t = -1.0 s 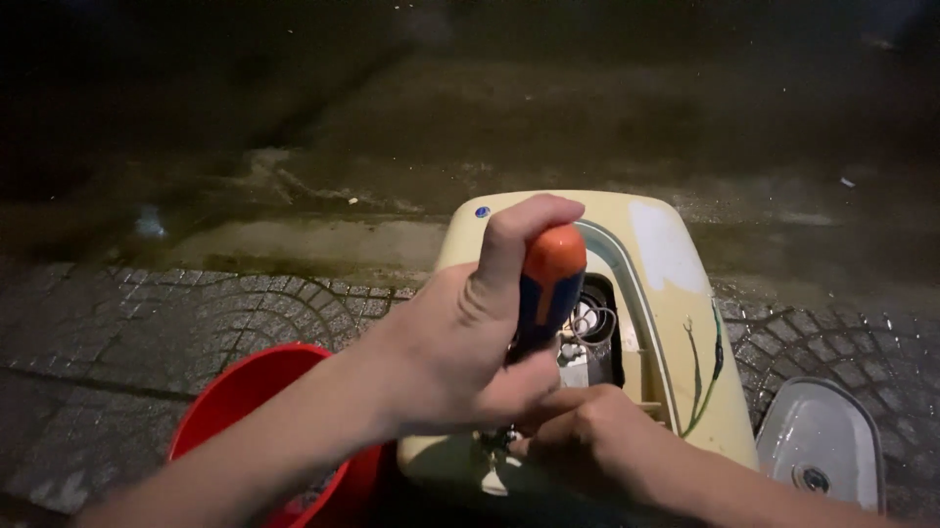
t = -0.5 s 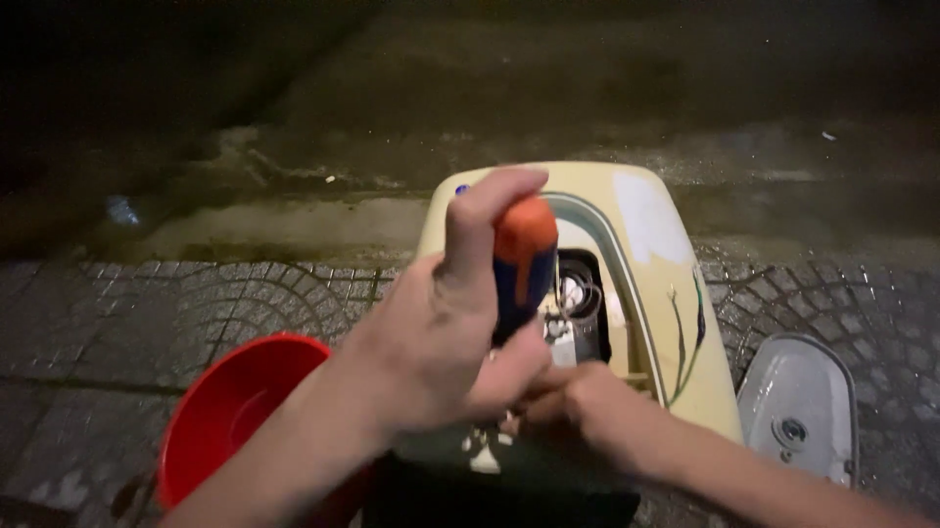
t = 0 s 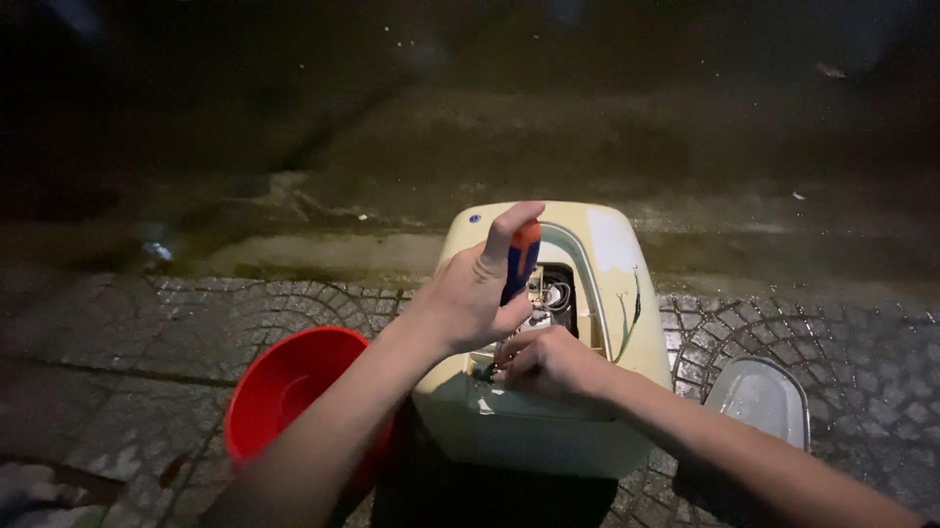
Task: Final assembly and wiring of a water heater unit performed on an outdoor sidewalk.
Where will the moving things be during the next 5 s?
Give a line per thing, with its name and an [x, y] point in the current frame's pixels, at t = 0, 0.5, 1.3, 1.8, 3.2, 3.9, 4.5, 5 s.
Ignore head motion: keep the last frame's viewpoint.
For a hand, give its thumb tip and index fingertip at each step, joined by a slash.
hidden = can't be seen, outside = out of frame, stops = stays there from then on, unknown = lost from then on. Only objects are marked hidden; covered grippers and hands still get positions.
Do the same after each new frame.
orange and blue screwdriver: [515, 285] [516, 291] [492, 285] [515, 282] [497, 266] [496, 272] [496, 270] [490, 279]
left hand: [519, 298]/[534, 212] [537, 253]/[551, 215] [510, 235]/[509, 202] [528, 231]/[546, 211] [528, 254]/[511, 207] [503, 234]/[520, 214] [530, 253]/[521, 221] [520, 264]/[513, 228]
right hand: [505, 378]/[503, 387] [503, 381]/[501, 387] [494, 389]/[496, 382] [495, 382]/[497, 381] [488, 302]/[497, 287] [487, 299]/[478, 270] [492, 298]/[505, 282] [494, 303]/[502, 283]

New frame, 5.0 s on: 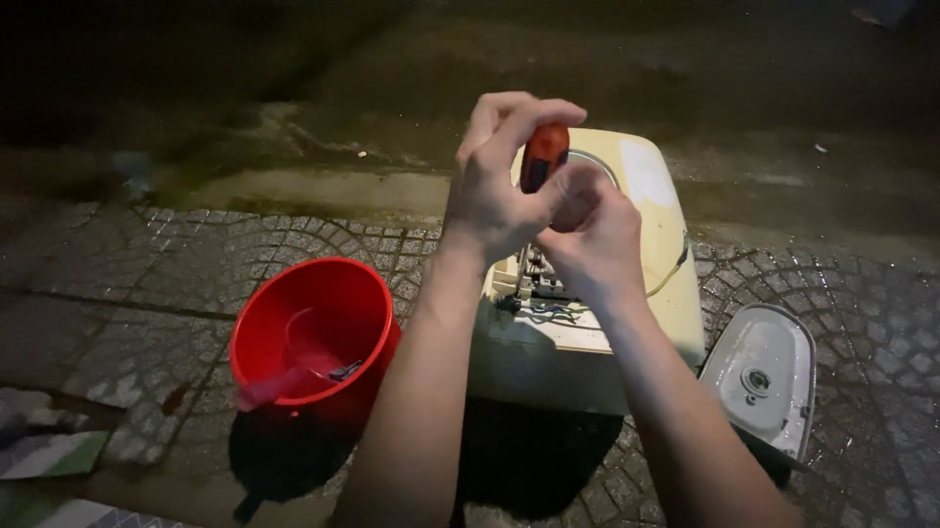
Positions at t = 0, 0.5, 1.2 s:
orange and blue screwdriver: [538, 188] [559, 202] [531, 213]
left hand: [582, 163]/[576, 121] [616, 217]/[598, 122] [556, 228]/[546, 133]
right hand: [534, 221]/[545, 197] [531, 309]/[524, 299] [518, 315]/[519, 304]

